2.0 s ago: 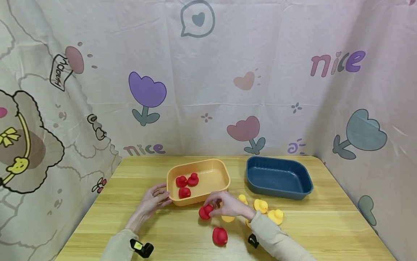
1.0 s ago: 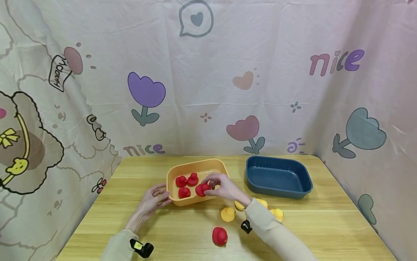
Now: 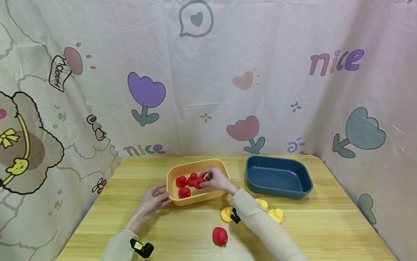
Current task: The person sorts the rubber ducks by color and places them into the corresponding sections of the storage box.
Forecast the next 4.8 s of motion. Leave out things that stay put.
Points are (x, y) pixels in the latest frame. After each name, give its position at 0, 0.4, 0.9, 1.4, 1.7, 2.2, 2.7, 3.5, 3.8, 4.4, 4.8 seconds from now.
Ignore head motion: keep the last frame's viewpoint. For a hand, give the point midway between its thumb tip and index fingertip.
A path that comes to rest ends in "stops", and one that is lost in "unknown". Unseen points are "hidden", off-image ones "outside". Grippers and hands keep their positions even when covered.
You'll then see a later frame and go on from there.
right hand: (194, 184) (193, 185) (194, 188) (194, 189) (194, 189) (195, 187) (209, 211) (216, 237) (216, 240) stops

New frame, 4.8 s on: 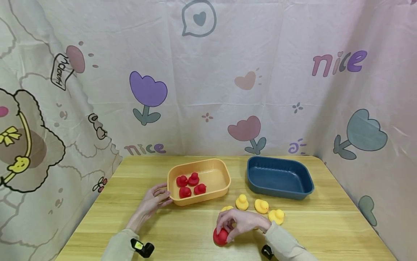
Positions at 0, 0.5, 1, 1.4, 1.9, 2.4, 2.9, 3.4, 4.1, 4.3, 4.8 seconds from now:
red rubber duck: (221, 236) (220, 235) (219, 228) (217, 214) (216, 197) (217, 184) (215, 176) (212, 174) (208, 175) stops
right hand: (218, 242) (217, 240) (216, 231) (214, 217) (213, 200) (212, 186) (209, 178) (205, 175) (201, 176) stops

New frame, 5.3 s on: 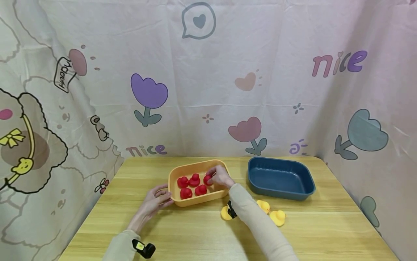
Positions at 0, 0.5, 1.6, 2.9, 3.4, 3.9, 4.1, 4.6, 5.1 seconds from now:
dark blue plastic box: (281, 179) (281, 179) (281, 179) (281, 179) (281, 179) (278, 177) (275, 177) (267, 176) (263, 176)
light orange plastic box: (200, 183) (200, 183) (200, 183) (200, 183) (200, 183) (200, 183) (193, 178) (190, 180) (187, 181)
left hand: (164, 191) (164, 191) (159, 190) (230, 172) (245, 173) (244, 175) (241, 175) (235, 175) (229, 175)
right hand: (203, 181) (202, 177) (257, 199) (280, 206) (278, 206) (276, 205) (276, 206) (276, 214) (277, 216)

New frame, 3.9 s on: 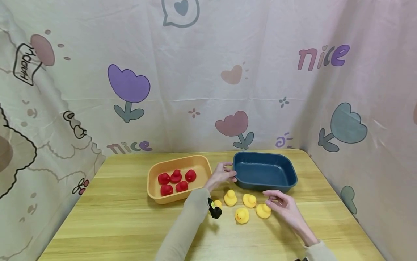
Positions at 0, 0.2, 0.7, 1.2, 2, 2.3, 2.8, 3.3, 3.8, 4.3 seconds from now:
yellow rubber duck: (263, 211) (263, 211) (263, 211) (263, 208) (264, 208) (265, 205) (259, 192) (251, 177) (243, 169) (237, 169)
dark blue plastic box: (265, 172) (261, 172) (254, 171) (250, 171) stops
left hand: (232, 170) (229, 170) (222, 171) (216, 171) stops
right hand: (263, 200) (262, 200) (263, 208) (264, 210) (263, 210) (264, 206) (259, 192) (249, 177) (241, 170) (234, 169)

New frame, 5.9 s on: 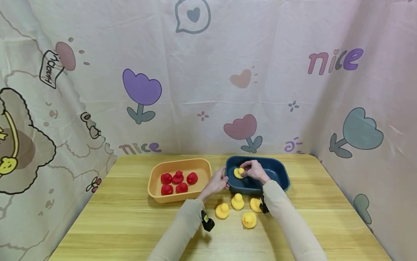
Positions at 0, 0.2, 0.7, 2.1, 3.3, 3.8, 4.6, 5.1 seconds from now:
right hand: (238, 174) (238, 173) (240, 170) (258, 205) (256, 208) (256, 210) (255, 208) (255, 204)

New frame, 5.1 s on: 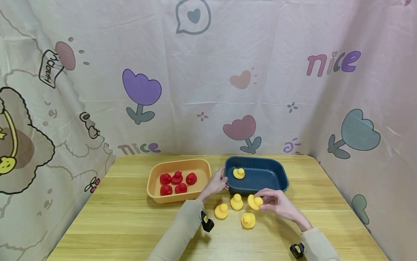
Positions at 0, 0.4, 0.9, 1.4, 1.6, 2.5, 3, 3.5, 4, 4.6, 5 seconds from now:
yellow rubber duck: (255, 202) (252, 193) (249, 182) (245, 178) (244, 178) (241, 181) stops
right hand: (254, 205) (251, 196) (247, 184) (243, 180) (242, 179) (239, 182) (238, 182) (239, 183) (239, 184) (244, 193) (242, 202)

